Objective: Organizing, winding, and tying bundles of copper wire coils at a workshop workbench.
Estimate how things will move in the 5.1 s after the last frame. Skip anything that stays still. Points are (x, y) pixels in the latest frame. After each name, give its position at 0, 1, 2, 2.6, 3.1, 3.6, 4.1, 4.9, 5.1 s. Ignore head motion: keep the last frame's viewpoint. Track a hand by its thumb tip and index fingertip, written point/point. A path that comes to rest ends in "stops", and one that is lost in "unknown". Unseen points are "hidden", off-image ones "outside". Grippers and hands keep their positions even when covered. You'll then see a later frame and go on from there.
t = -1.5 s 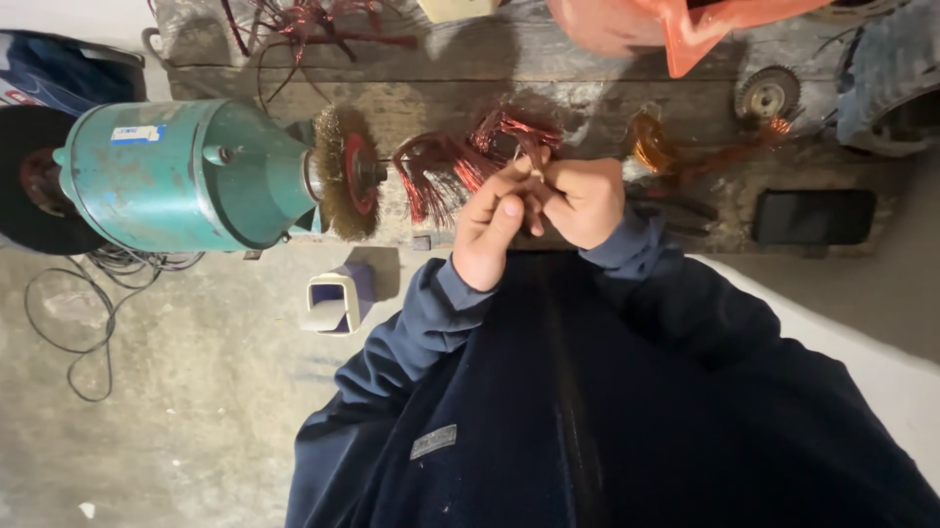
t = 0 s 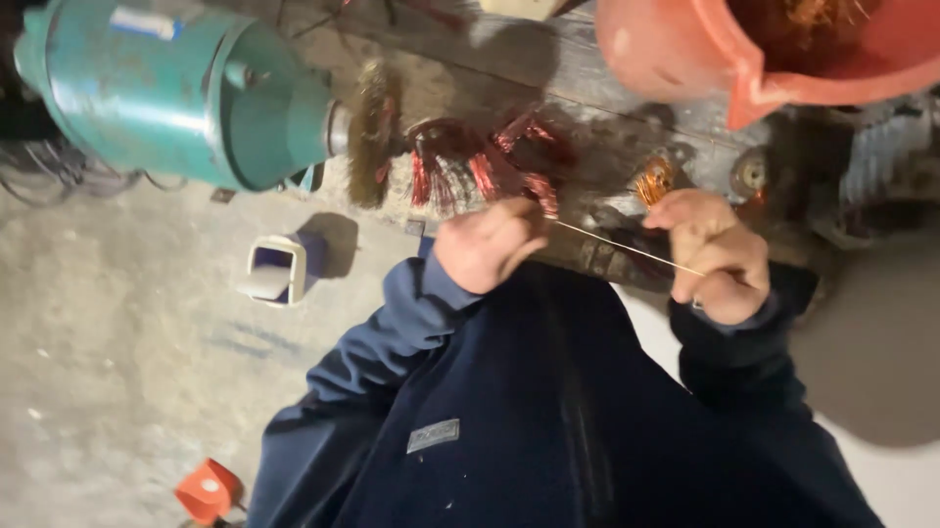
small reddish copper wire bundle: (539, 202) (532, 228) (538, 232) (537, 231) (550, 231) (551, 229) (574, 242) (564, 269) (568, 247)
thin pale tie string: (624, 248) (540, 239) (553, 237) (552, 235) (562, 231) (570, 264) (594, 251) (634, 271) (639, 244)
left hand: (541, 236)/(521, 224) (530, 260)/(524, 251) (533, 261)/(526, 251) (533, 260)/(525, 250) (543, 264)/(534, 251) (544, 261)/(531, 249) (569, 269)/(544, 262) (552, 289)/(526, 271) (563, 278)/(536, 269)
right hand: (672, 278)/(659, 283) (778, 267)/(781, 260) (731, 318)/(735, 306) (785, 311)/(785, 308) (562, 271)/(586, 234) (581, 304)/(584, 311) (699, 309)/(650, 320) (681, 339)/(687, 347) (644, 358)/(647, 353)

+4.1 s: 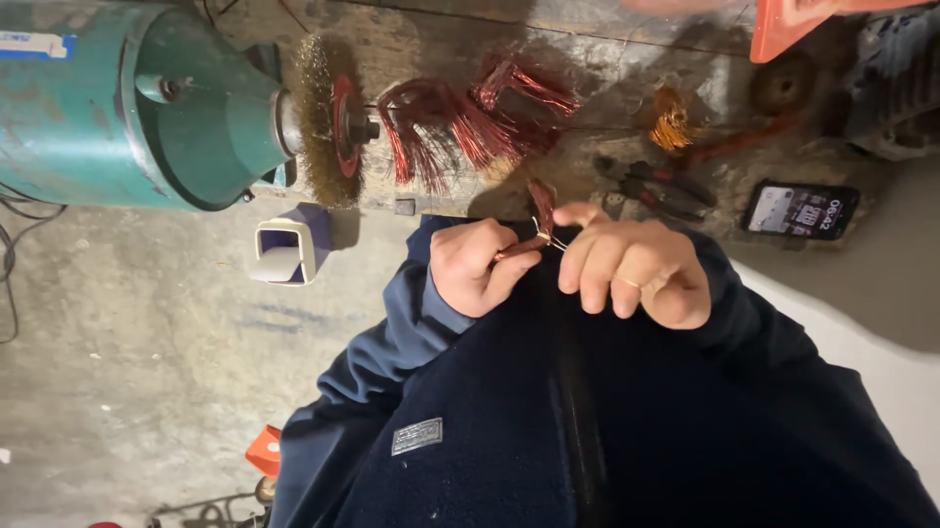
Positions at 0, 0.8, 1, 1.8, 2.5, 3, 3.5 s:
small reddish copper wire bundle: (542, 226) (539, 251) (539, 227) (525, 161) (557, 237) (563, 244) (540, 227)
thin pale tie string: (557, 245) (602, 263) (600, 237) (527, 212) (582, 189) (541, 244) (578, 223)
left hand: (541, 257)/(512, 253) (528, 276)/(498, 261) (539, 262)/(508, 258) (490, 196)/(510, 185) (529, 267)/(522, 261) (550, 291)/(522, 264) (539, 272)/(510, 252)
right hand: (674, 302)/(627, 310) (657, 337)/(671, 334) (614, 370)/(622, 355) (546, 265)/(564, 274) (621, 161)/(599, 148) (545, 258)/(552, 233) (640, 247)/(618, 275)

